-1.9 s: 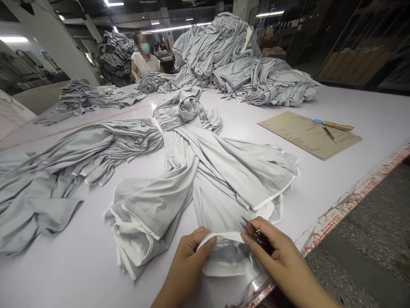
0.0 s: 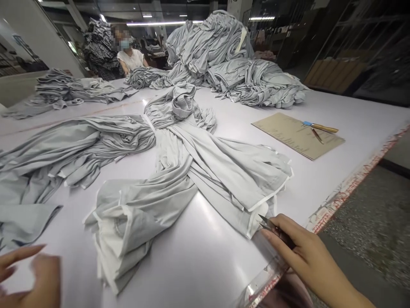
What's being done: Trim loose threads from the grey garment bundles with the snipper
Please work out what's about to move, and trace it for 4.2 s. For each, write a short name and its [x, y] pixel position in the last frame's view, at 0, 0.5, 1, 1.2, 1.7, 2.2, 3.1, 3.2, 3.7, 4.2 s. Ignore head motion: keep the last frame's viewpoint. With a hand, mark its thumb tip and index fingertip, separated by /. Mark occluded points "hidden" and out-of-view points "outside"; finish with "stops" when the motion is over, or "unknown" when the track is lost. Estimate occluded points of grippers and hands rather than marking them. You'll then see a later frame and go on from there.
black thread snipper: [275, 230] [244, 211] [250, 233] [234, 243] [233, 269] [226, 264] [245, 218] [250, 225] [226, 255] [225, 260]
grey garment piece with white hem: [221, 190] [213, 190] [202, 209] [201, 209] [202, 215] [200, 215] [197, 204] [194, 201] stops
right hand: [263, 230]/[266, 235] [242, 213]/[235, 209] [230, 237]/[227, 215] [226, 243]/[220, 246] [224, 272]/[224, 275] [220, 266]/[220, 274] [232, 219]/[233, 220] [234, 223]/[236, 220] [218, 255]/[225, 267] [212, 258]/[215, 257]

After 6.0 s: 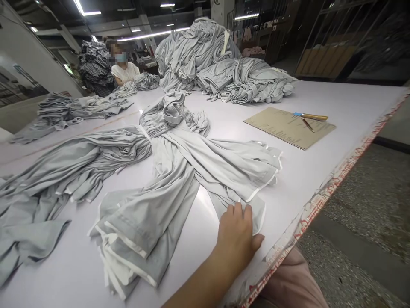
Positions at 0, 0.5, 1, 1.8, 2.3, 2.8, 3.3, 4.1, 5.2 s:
black thread snipper: hidden hidden [226, 232] [231, 247] [226, 247] [231, 239] [225, 246] [232, 239] [221, 248]
grey garment piece with white hem: [221, 195] [200, 215] [199, 219] [197, 212] [193, 209] [193, 210] [190, 209] [192, 210] [179, 208]
left hand: [258, 234]/[251, 214] [189, 263]/[199, 253] [194, 278]/[195, 273] [210, 236]/[207, 236] [209, 234]/[203, 233] [208, 236]/[202, 234] [207, 233]/[201, 235] [205, 236]/[206, 234] [200, 227]/[198, 256]

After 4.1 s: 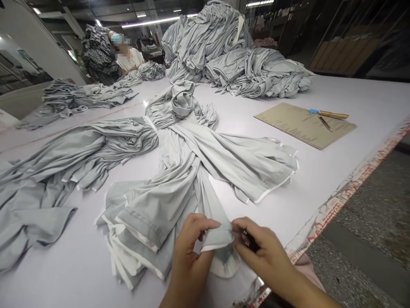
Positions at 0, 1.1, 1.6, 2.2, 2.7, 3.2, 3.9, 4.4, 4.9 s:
black thread snipper: [247, 239] [234, 247] [237, 250] [272, 205] [262, 187] [263, 185] [240, 224] [229, 231] [230, 233]
grey garment piece with white hem: [211, 207] [200, 204] [200, 203] [182, 195] [182, 195] [182, 195] hidden hidden hidden
grey garment piece with white hem: hidden hidden hidden [228, 165] [214, 187] [212, 176] [201, 187] [201, 186] [197, 183]
left hand: [219, 234]/[220, 231] [213, 224]/[210, 253] [213, 224]/[216, 249] [226, 208]/[226, 198] [205, 239]/[215, 236] [224, 212]/[225, 214] [201, 219]/[201, 213] [206, 230]/[214, 220] [206, 229]/[214, 221]
right hand: [233, 236]/[232, 237] [227, 249]/[236, 258] [230, 249]/[238, 262] [262, 202]/[266, 214] [253, 184]/[253, 188] [256, 183]/[257, 186] [235, 226]/[233, 230] [220, 232]/[228, 243] [222, 233]/[230, 247]

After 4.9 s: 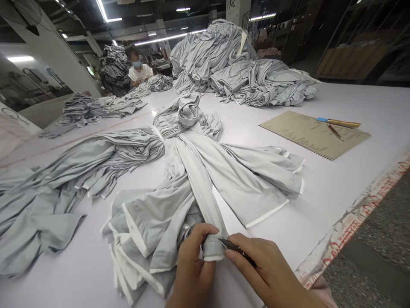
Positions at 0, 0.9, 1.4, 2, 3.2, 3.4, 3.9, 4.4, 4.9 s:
black thread snipper: [236, 250] [250, 222] [233, 247] [234, 250] [262, 239] [260, 251] [240, 250] [257, 239] [243, 245]
grey garment piece with white hem: [202, 195] [203, 196] [200, 196] [201, 196] [178, 214] [178, 214] [178, 214] hidden hidden
grey garment piece with white hem: [240, 187] [240, 187] [240, 187] [240, 187] [210, 196] [208, 196] [206, 193] [203, 186] [198, 185]
left hand: [211, 244]/[219, 236] [202, 224]/[207, 246] [207, 226]/[209, 255] [209, 227]/[211, 258] [203, 243]/[209, 224] [208, 246]/[218, 231] [212, 248]/[215, 234] [213, 218]/[215, 246] [214, 219]/[217, 246]
right hand: [228, 249]/[236, 266] [236, 221]/[244, 228] [225, 245]/[232, 257] [226, 248]/[232, 257] [247, 236]/[256, 250] [241, 249]/[245, 257] [231, 252]/[232, 249] [241, 237]/[249, 245] [231, 245]/[240, 255]

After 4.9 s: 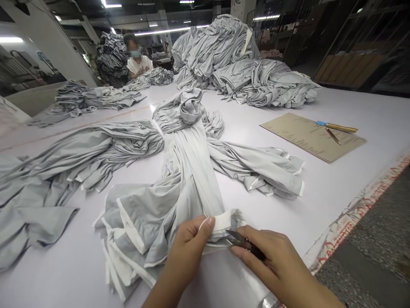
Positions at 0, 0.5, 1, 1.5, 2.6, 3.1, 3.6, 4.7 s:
black thread snipper: [243, 243] [249, 236] [273, 188] [269, 184] [257, 270] [256, 270] [250, 271] [251, 268]
grey garment piece with white hem: [202, 181] [200, 192] [176, 201] stops
grey garment piece with white hem: hidden hidden [237, 164] [241, 201] [230, 210] stops
left hand: [215, 216]/[218, 243] [196, 219]/[188, 244] [234, 196]/[234, 192] [224, 247]/[226, 241] [219, 254]/[228, 244] [223, 254]/[230, 244] [222, 255]/[228, 245] [223, 254]/[227, 244]
right hand: [232, 243]/[240, 253] [239, 233]/[248, 243] [275, 191]/[268, 194] [270, 185]/[261, 185] [245, 271]/[248, 279] [248, 266]/[249, 277] [246, 268]/[244, 277] [241, 265]/[253, 286]

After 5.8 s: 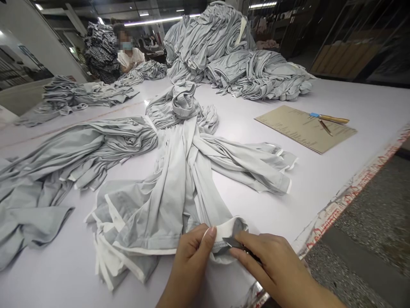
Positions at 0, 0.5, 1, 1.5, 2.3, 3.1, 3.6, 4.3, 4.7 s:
black thread snipper: [240, 246] [271, 216] [256, 231] [269, 224] [251, 233] [244, 236] [242, 233] [254, 228] [243, 232]
grey garment piece with white hem: [211, 201] [194, 205] [178, 209] stops
grey garment piece with white hem: [240, 169] [240, 169] [232, 187] [225, 180] [220, 187] [219, 187] [219, 187] [213, 179] [213, 181]
right hand: [232, 247]/[241, 259] [257, 214]/[261, 218] [248, 225]/[249, 230] [256, 221]/[253, 218] [238, 231]/[235, 233] [234, 234]/[238, 249] [234, 231]/[244, 249] [240, 228]/[246, 236] [234, 232]/[241, 242]

